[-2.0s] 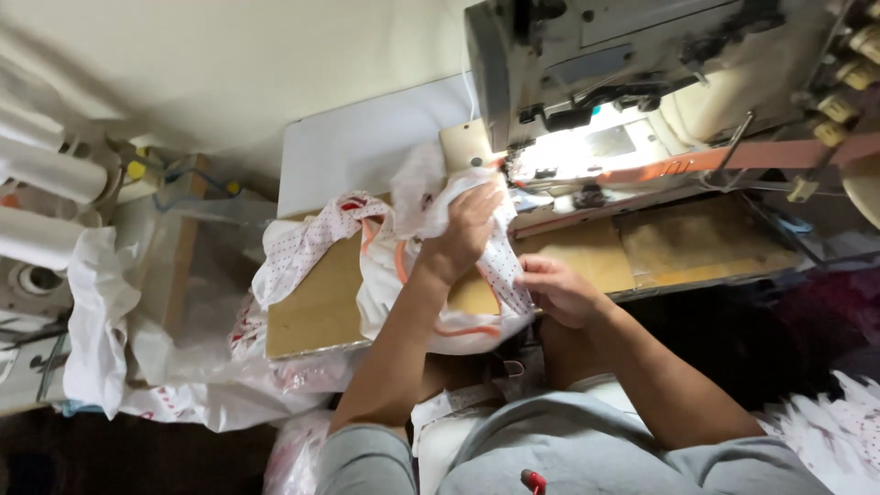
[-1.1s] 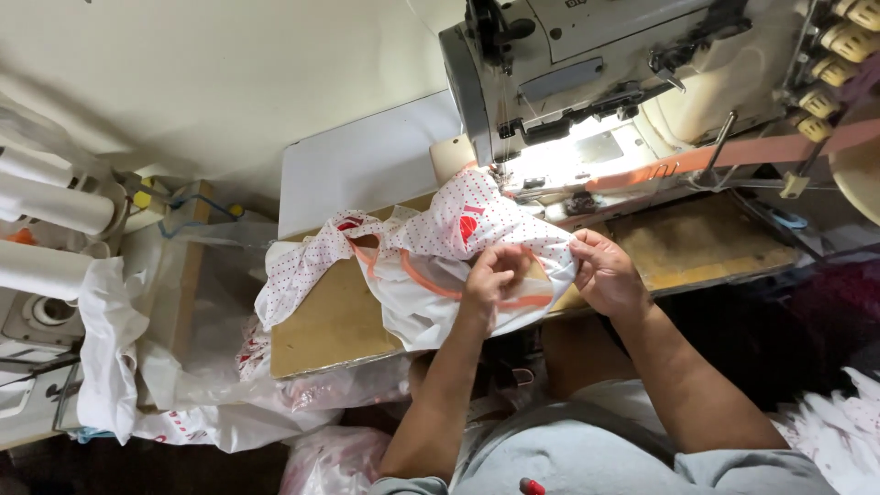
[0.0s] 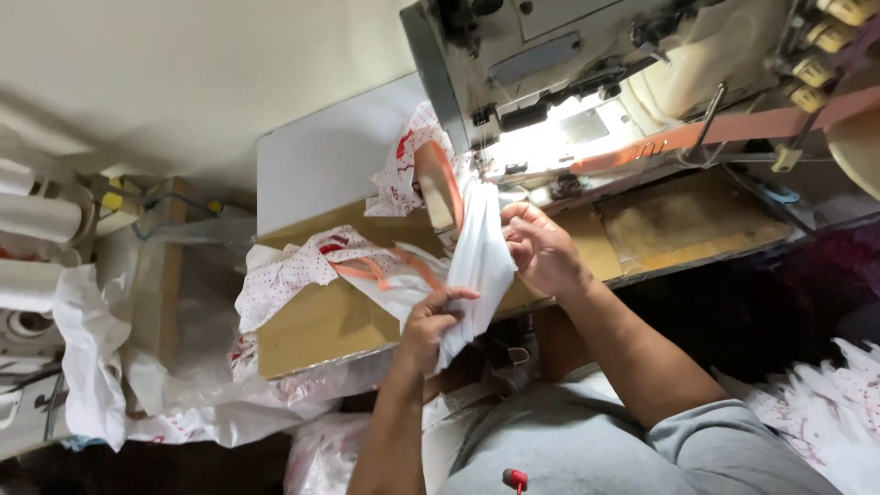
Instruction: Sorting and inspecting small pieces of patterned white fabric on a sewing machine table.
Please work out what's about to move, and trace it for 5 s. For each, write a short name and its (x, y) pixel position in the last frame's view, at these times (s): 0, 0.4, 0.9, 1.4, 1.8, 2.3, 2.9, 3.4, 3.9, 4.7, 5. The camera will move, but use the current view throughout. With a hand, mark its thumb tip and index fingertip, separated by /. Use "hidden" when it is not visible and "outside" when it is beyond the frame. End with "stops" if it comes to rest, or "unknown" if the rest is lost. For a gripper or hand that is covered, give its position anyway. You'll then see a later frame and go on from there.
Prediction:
white dotted underwear with red lettering and orange trim: (465, 247) (453, 259) (441, 249) (419, 212) (373, 153) stops
white dotted underwear with red cat print: hidden hidden hidden hidden hidden (431, 425) (376, 360) (428, 280) (422, 281) (422, 273) (438, 242)
left hand: (454, 324)/(472, 292) (446, 315)/(460, 293) (431, 279)/(454, 268) (405, 174)/(419, 156) (383, 368)/(389, 334) (418, 455)/(416, 446) (342, 272)/(343, 275) (431, 220)/(440, 219) (445, 189)/(450, 179) (465, 217)/(458, 207) (415, 248)/(402, 240)
right hand: (512, 220)/(507, 213) (513, 257)/(508, 220) (523, 252)/(513, 230) (499, 205)/(497, 204) (500, 333)/(489, 331) (438, 405)/(424, 399) (447, 359)/(453, 358) (513, 266)/(518, 278) (495, 300)/(495, 306) (513, 268)/(509, 276) (517, 269)/(514, 278)

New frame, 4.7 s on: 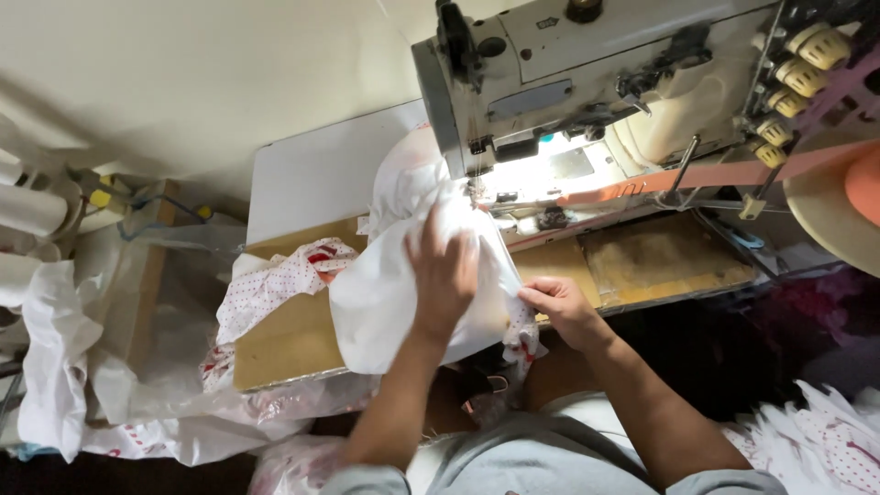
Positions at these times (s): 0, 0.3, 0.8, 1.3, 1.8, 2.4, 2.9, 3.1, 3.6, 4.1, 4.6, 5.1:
white dotted underwear with red cat print: (426, 289) (443, 256) (478, 238) (495, 282) (472, 275) (418, 221) (406, 194) (399, 173) (443, 249) (469, 263) (410, 303) (368, 287)
left hand: (474, 238)/(467, 228) (419, 265)/(407, 255) (475, 276)/(478, 268) (477, 320)/(486, 301) (451, 301)/(452, 281) (460, 237)/(464, 225) (455, 198)/(454, 178) (436, 175)/(437, 156) (452, 295)/(458, 280) (455, 312)/(481, 264) (453, 349)/(457, 342) (409, 323)/(410, 328)
right hand: (515, 291)/(510, 299) (518, 293)/(514, 301) (492, 246)/(491, 254) (650, 243)/(639, 238) (508, 263)/(504, 270) (502, 256)/(499, 261) (491, 236)/(483, 231) (497, 242)/(484, 224) (466, 298)/(449, 295) (566, 305)/(561, 307) (479, 310)/(488, 317) (435, 337)/(436, 308)

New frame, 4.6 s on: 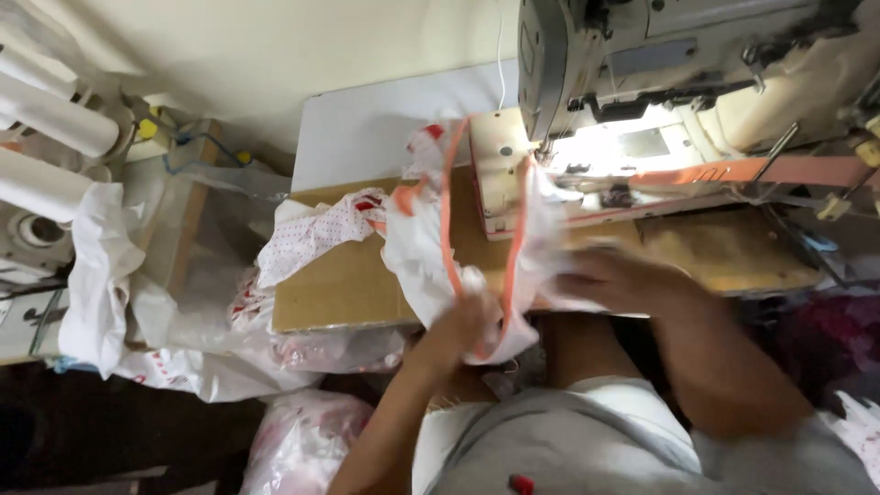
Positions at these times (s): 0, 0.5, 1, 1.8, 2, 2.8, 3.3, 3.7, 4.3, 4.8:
white dotted underwear with red cat print: (481, 261) (430, 242) (481, 230) (522, 225) (517, 213) (516, 203) (472, 154) (434, 186) stops
left hand: (495, 320)/(496, 315) (452, 289)/(449, 295) (506, 213)/(516, 197) (543, 241)/(538, 209) (526, 213)/(515, 182) (498, 254)/(503, 243) (463, 163)/(449, 124) (381, 245)/(391, 229) (368, 247)/(362, 250) (460, 220)/(453, 204)
right hand: (547, 278)/(552, 288) (479, 305)/(482, 277) (553, 267)/(551, 274) (586, 273)/(587, 283) (574, 278)/(573, 289) (566, 244)/(565, 216) (564, 224)/(552, 198) (589, 258)/(580, 250) (587, 279)/(589, 261) (698, 326)/(687, 314)

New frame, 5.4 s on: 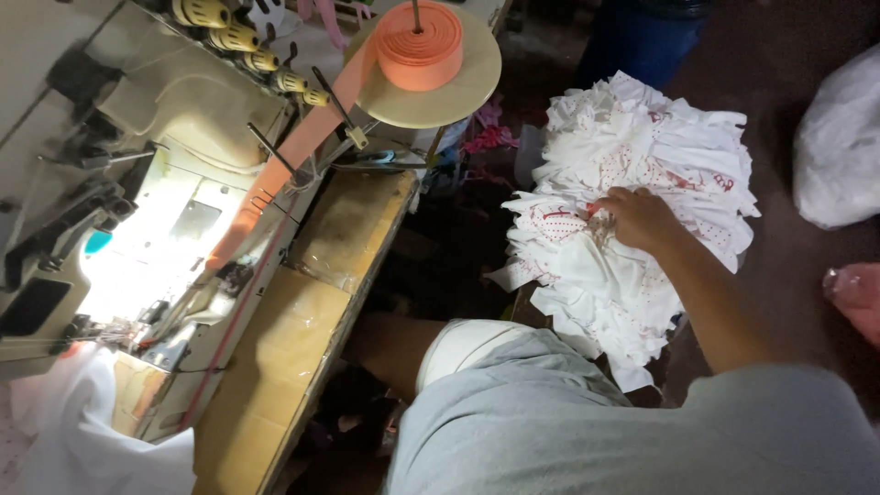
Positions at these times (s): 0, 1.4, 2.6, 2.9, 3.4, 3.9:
bundle of white dotted fabric pieces: (598, 268) outside outside outside outside outside
left hand: (247, 363)/(242, 342) outside outside outside outside outside
right hand: (618, 221)/(597, 211) outside outside outside outside outside

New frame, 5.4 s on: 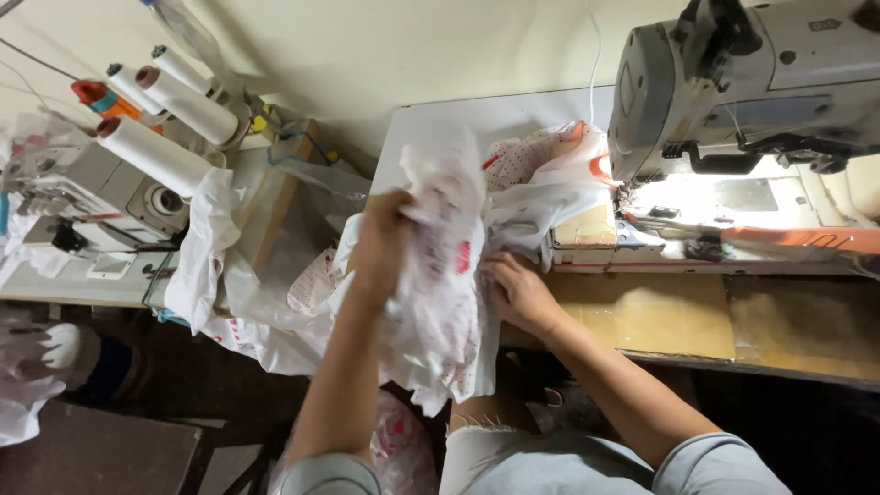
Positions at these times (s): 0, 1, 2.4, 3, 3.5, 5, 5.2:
bundle of white dotted fabric pieces: (424, 275) (414, 296) (419, 295) (406, 283) stops
white dotted fabric panel with red cat print: hidden (517, 271) (582, 281) (443, 253) (478, 258) (564, 270) (568, 278)
left hand: (401, 216)/(411, 198) (423, 320)/(433, 269) (443, 255)/(441, 230) (377, 253)/(388, 229) (471, 339)/(485, 314) (558, 181)/(547, 191) (562, 191)/(561, 168)
right hand: (491, 285)/(478, 269) (594, 239)/(587, 235) (607, 270)/(598, 281) (544, 169)/(542, 143) (542, 250)/(525, 246) (588, 317)/(576, 308) (600, 308)/(594, 306)

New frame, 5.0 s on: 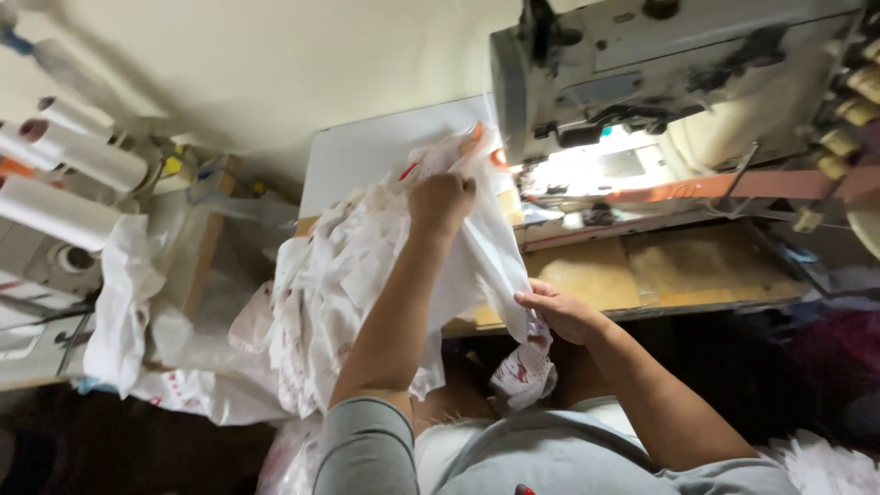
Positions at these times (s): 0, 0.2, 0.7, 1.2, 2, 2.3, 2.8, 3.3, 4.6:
white dotted fabric panel with red cat print: (488, 261) (492, 267) (489, 272) (490, 277) (519, 254) (524, 256) (519, 272) (521, 271) (465, 179)
left hand: (468, 182)/(462, 193) (472, 190)/(465, 170) (509, 227)/(541, 202) (530, 237)/(526, 208) (458, 220)/(454, 213) (473, 189)/(466, 158) (477, 317)/(484, 316) (500, 331)/(511, 313) (495, 194)/(501, 176)
right hand: (515, 299)/(505, 294) (526, 291)/(522, 289) (537, 281)/(533, 282) (559, 285)/(557, 292) (554, 281)/(553, 293) (542, 251)/(541, 262) (608, 321)/(599, 315) (543, 259)/(539, 266) (541, 232)/(530, 220)

